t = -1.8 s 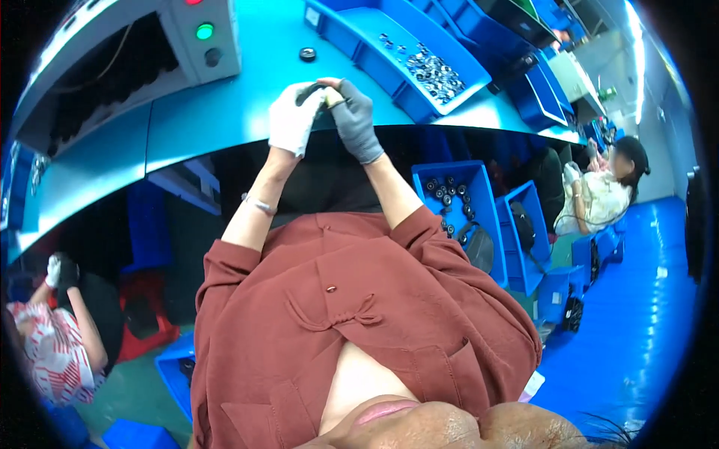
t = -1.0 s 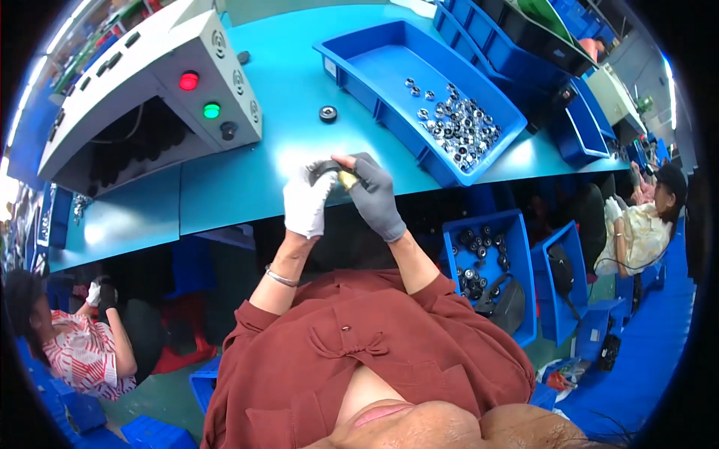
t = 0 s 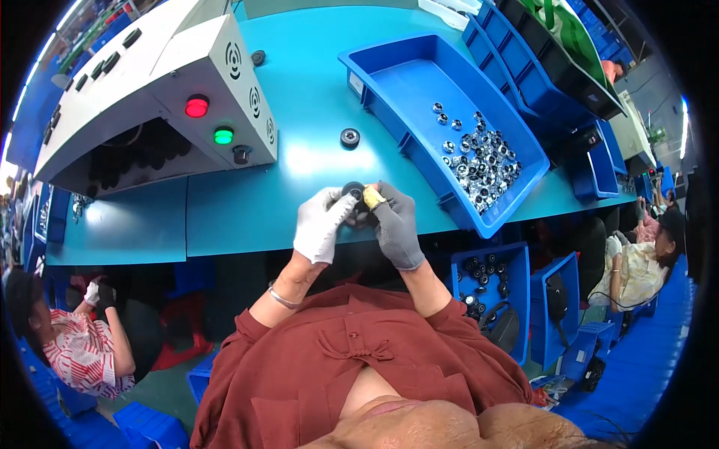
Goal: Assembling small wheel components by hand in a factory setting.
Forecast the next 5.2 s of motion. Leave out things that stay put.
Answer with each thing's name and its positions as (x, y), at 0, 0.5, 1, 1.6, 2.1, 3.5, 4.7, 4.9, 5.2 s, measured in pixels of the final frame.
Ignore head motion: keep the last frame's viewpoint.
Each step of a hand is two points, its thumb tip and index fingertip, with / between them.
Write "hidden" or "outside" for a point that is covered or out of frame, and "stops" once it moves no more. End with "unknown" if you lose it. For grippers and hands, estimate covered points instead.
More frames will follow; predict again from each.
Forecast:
small black wheel with chrome hub: (355, 194) (358, 191) (348, 201) (344, 201) (347, 205) (358, 200) (366, 208) (360, 210) (367, 215)
left hand: (352, 197)/(354, 195) (350, 192)/(356, 192) (353, 208)/(348, 195) (348, 208)/(343, 194) (346, 206)/(348, 200) (340, 193)/(359, 187) (356, 197)/(365, 206) (371, 216)/(362, 205) (366, 213)/(368, 206)
right hand: (370, 195)/(356, 191) (370, 191)/(358, 179) (362, 198)/(356, 192) (360, 202)/(348, 194) (356, 216)/(348, 191) (365, 214)/(360, 186) (363, 222)/(362, 195) stops

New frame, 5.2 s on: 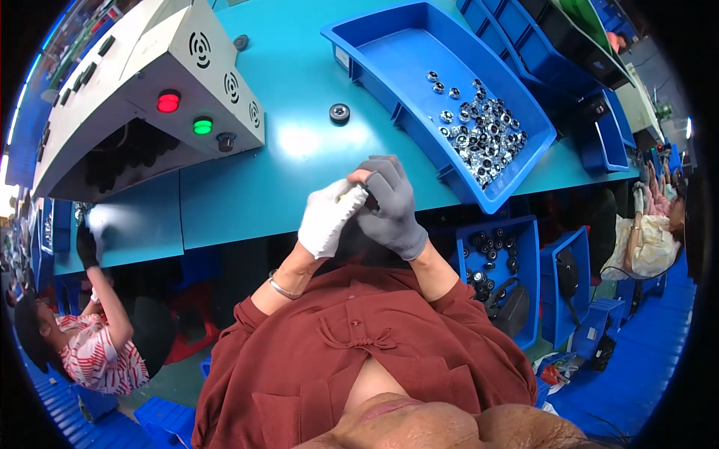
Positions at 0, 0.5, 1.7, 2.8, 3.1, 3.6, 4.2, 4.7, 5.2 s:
left hand: (360, 191)/(364, 184) (335, 170)/(364, 178) (329, 174)/(363, 178) (342, 179)/(363, 181) (352, 184)/(363, 185) (353, 191)/(365, 187) (345, 182)/(355, 181) (362, 183)/(365, 182) (349, 176)/(358, 186)
right hand: (358, 200)/(356, 175) (355, 201)/(358, 173) (359, 202)/(357, 178) (376, 185)/(366, 167) (382, 185)/(371, 179) (379, 185)/(369, 181) (382, 190)/(368, 176) (383, 187)/(371, 171) (375, 188)/(362, 175)

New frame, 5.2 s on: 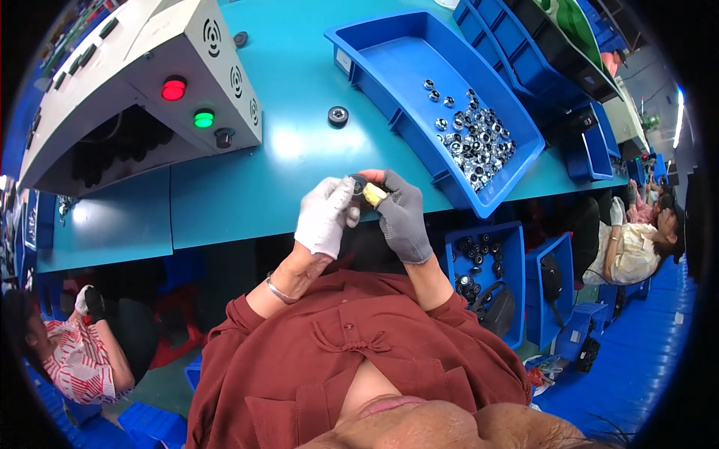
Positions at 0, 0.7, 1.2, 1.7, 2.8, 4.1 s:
small black wheel with chrome hub: (357, 187) (332, 151) (321, 132) stops
left hand: (347, 178)/(354, 189) (300, 190)/(293, 174) (310, 190)/(304, 177) (298, 184)/(299, 174) (307, 181)/(309, 173) (330, 205)/(332, 194)
right hand: (372, 192)/(360, 179) (344, 160)/(341, 148) (344, 162)/(339, 145) (447, 201)/(445, 190) (477, 143)/(472, 127) (487, 149)/(486, 142)

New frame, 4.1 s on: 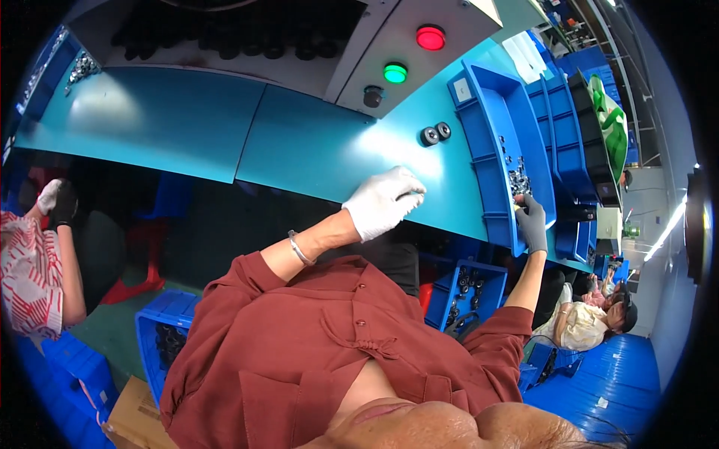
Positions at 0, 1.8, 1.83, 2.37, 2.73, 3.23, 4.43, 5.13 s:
chrome wheel hub: hidden hidden hidden hidden hidden hidden (533, 204) (474, 205)
left hand: (415, 201)/(421, 192) (666, 237)/(602, 17) (674, 235)/(611, 14) unknown
right hand: (516, 206)/(516, 200) (507, 206)/(510, 193) (508, 206)/(510, 192) (510, 210)/(511, 197) (504, 205)/(506, 198) (507, 205)/(508, 195) (533, 211)/(534, 196) (476, 217)/(475, 195)

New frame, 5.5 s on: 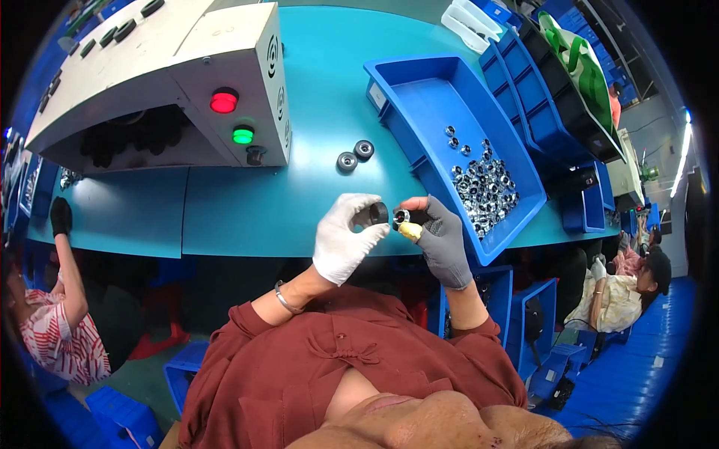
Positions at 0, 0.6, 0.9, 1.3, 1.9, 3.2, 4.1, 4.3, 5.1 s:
black rubber tire: (377, 214) (376, 218) (371, 211) (360, 209) (357, 206) (381, 216) (358, 204) (342, 205) (359, 221)
chrome wheel hub: (401, 217) (390, 219) (386, 218) (380, 215) (387, 211) (382, 216) hidden hidden hidden
left hand: (382, 228)/(375, 198) (376, 224)/(377, 209) (374, 221)/(373, 204) (357, 210)/(364, 199) (340, 205)/(360, 190) (388, 228)/(376, 195) (364, 205)/(363, 200) (349, 208)/(349, 199) (362, 228)/(361, 213)
right hand: (403, 227)/(402, 207) (393, 225)/(384, 210) (391, 228)/(385, 211) (384, 227)/(381, 207) (389, 221)/(390, 205) (399, 224)/(382, 207) (370, 224)/(370, 206) (361, 225)/(359, 208) (369, 234)/(370, 208)

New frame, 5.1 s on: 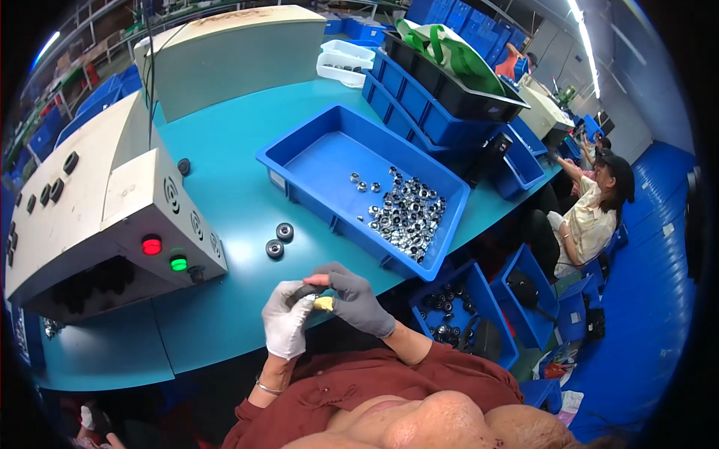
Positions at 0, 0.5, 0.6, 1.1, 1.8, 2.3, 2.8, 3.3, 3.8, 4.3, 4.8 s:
black rubber tire: (306, 295) (292, 290) (281, 274) (288, 283) (288, 291) (293, 294) (291, 291) (293, 292) (304, 291) (309, 290) (310, 289)
left hand: (311, 299)/(305, 287) (296, 284)/(291, 280) (284, 272)/(281, 269) (297, 288)/(284, 274) (292, 294)/(287, 286) (294, 294)/(290, 288) (292, 288)/(289, 284) (279, 287)/(289, 293) (297, 291)/(303, 295) (298, 286)/(304, 281) (306, 288)/(316, 286)
right hand: (317, 303)/(309, 280) (304, 290)/(296, 278) (297, 280)/(290, 265) (309, 289)/(296, 274) (307, 286)/(293, 281) (309, 286)/(296, 285) (309, 286)/(296, 281) (307, 284)/(292, 283) (310, 280)/(296, 288) (316, 301)/(307, 278) (320, 297)/(308, 280)

